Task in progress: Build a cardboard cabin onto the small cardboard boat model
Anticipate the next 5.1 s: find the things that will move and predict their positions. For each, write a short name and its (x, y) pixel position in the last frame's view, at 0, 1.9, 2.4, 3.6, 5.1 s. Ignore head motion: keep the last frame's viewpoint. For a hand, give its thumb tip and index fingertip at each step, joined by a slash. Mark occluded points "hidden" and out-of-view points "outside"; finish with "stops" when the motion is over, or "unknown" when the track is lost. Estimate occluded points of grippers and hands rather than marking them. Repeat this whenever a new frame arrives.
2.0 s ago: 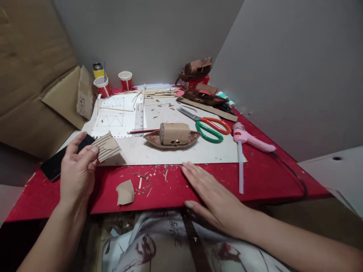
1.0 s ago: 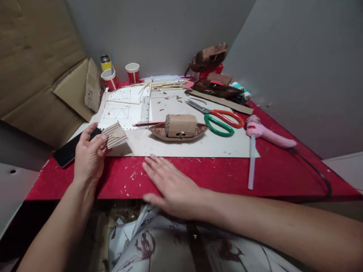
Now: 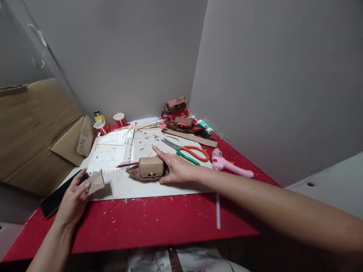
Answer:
corrugated cardboard piece: (95, 182) (89, 182) (88, 181) (89, 182) (100, 181)
small cardboard boat model: (150, 170) (153, 160) stops
left hand: (94, 182)/(89, 169) (84, 184)/(82, 171) (83, 185)/(81, 171) (85, 186)/(83, 175) (96, 187)/(95, 174)
right hand: (161, 182)/(152, 146) (106, 259)/(104, 207) (147, 254)/(138, 209) (149, 206)/(148, 205) (141, 231)/(135, 220)

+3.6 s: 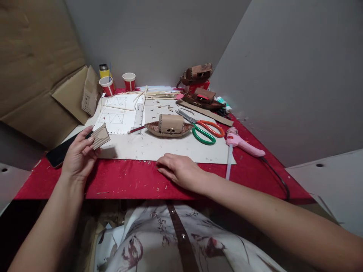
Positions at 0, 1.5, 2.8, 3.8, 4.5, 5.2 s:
corrugated cardboard piece: (100, 137) (112, 138) (142, 128) (168, 136) (182, 118) (172, 145)
left hand: (97, 139)/(93, 128) (109, 143)/(107, 129) (139, 130)/(127, 109) (163, 144)/(157, 118) (158, 132)/(155, 121) (159, 134)/(163, 134)
right hand: (161, 167)/(159, 167) (157, 185)/(149, 177) (174, 158)/(165, 153) (168, 140)/(167, 138) (190, 122)/(188, 123) (174, 137)/(173, 141)

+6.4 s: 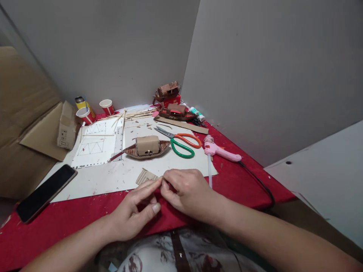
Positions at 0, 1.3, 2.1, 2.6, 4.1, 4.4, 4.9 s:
corrugated cardboard piece: (147, 178) (152, 175) (148, 172) (153, 171) (156, 177) (153, 168) (155, 173)
left hand: (158, 205)/(166, 179) (155, 179)/(152, 186) (148, 174)/(145, 177) (153, 174)/(154, 182) (156, 182)/(161, 183) (154, 171)/(154, 175) (155, 179)/(159, 178)
right hand: (165, 181)/(167, 190) (156, 182)/(158, 181) (173, 161)/(176, 166) (159, 173)/(159, 169) (162, 176)/(168, 178) (160, 168)/(157, 166) (163, 173)/(165, 179)

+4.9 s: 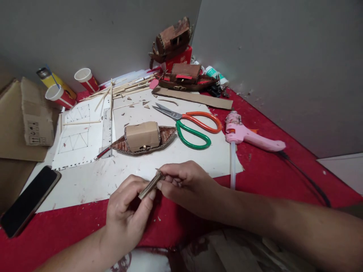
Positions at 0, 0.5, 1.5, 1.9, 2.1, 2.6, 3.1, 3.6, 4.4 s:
corrugated cardboard piece: (150, 185) (146, 177) (148, 182) (153, 189) (153, 192) (152, 187) (150, 186) (148, 183) (154, 186)
left hand: (151, 192)/(157, 195) (146, 187)/(151, 189) (153, 190)/(159, 204) (155, 196)/(164, 203) (156, 198)/(165, 198) (157, 193)/(166, 198) (151, 190)/(156, 203) (151, 187)/(154, 201) (158, 190)/(164, 195)
right hand: (162, 186)/(166, 196) (163, 179)/(159, 173) (160, 184)/(160, 186) (163, 190)/(174, 194) (166, 184)/(173, 192) (161, 186)/(166, 188) (166, 174)/(172, 181) (157, 184)/(161, 184) (163, 184)/(171, 187)

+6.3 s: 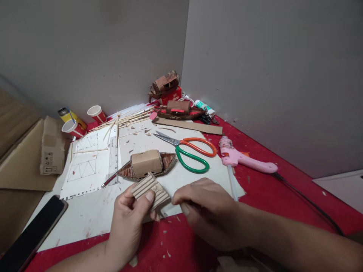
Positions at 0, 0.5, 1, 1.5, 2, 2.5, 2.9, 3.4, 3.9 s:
corrugated cardboard piece: (152, 193) (160, 202) (154, 192) (158, 199) (160, 204) (158, 195) (164, 200) (154, 188) (166, 200)
left hand: (153, 190)/(153, 198) (164, 203)/(171, 208) (157, 190)/(158, 202) (164, 200)/(170, 204) (164, 204)/(168, 218) (164, 197)/(166, 205) (161, 207)/(172, 202) (159, 190)/(162, 202) (165, 205)/(177, 192)
right hand: (185, 207)/(174, 212) (168, 202)/(176, 206) (177, 184)/(169, 188) (167, 200)/(173, 209) (177, 182)/(177, 193) (166, 197)/(175, 202) (173, 196)/(177, 200) (165, 194)/(171, 209) (168, 199)/(174, 209)

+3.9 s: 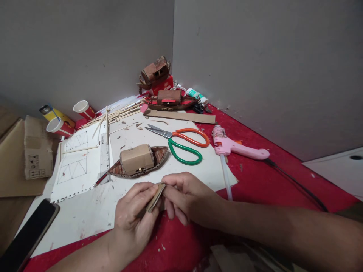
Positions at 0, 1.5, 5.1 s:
corrugated cardboard piece: (157, 197) (121, 179) (136, 155)
green and orange scissors: (180, 141) (177, 133) hidden
left hand: (156, 202)/(167, 189) (116, 186)/(126, 176) (130, 154)/(119, 134)
right hand: (160, 196)/(166, 206) (186, 142)/(189, 138) unknown

